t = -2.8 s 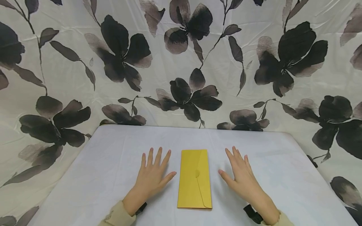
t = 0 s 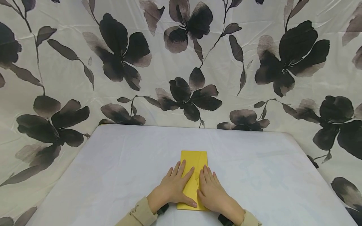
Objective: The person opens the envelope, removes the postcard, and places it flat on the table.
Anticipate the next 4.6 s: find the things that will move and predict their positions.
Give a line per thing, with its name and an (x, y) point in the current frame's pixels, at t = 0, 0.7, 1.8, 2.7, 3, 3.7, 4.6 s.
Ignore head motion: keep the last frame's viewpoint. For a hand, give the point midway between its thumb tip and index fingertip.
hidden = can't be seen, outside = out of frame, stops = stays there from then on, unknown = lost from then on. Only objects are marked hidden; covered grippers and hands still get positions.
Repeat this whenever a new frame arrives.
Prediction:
right hand: (193, 179) (195, 177) (205, 173) stops

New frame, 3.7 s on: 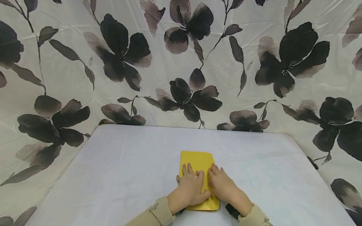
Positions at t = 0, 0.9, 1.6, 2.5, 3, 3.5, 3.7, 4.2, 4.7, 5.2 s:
right hand: (203, 175) (203, 174) (200, 176) (201, 177) (202, 176) (205, 176) (205, 176) (207, 167) (206, 168) (206, 171)

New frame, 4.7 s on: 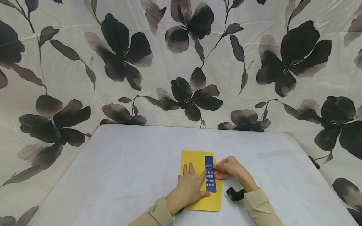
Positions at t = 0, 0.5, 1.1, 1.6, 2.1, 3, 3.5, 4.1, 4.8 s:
blue postcard with white text: (210, 174) (211, 174) (212, 173) (214, 173) (216, 173) (222, 173) (225, 174) (233, 175) (239, 178)
right hand: (207, 167) (207, 170) (210, 170) (215, 170) (218, 170) (225, 171) (228, 172) (235, 174) (241, 175)

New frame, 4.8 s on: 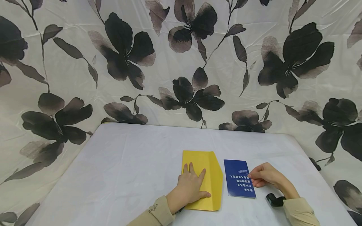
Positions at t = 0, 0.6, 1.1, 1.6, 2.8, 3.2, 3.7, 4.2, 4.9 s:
yellow envelope: (201, 180) (201, 179) (201, 179) (202, 179) (209, 178) (216, 177) (222, 175) (226, 173) (233, 171)
blue postcard with white text: (239, 178) (241, 178) (241, 179) (240, 178) (249, 178) (256, 177) (262, 175) (266, 174) (271, 172)
right hand: (242, 176) (243, 177) (246, 177) (231, 174) (231, 194) (238, 192) (245, 189) (250, 186) (256, 183)

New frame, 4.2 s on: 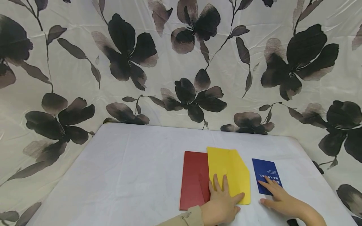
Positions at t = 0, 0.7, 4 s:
yellow envelope: (228, 175) (234, 173) (246, 165)
blue postcard with white text: (268, 176) (273, 175) (286, 162)
left hand: (237, 202) (246, 196) (255, 179)
right hand: (252, 189) (257, 186) (276, 169)

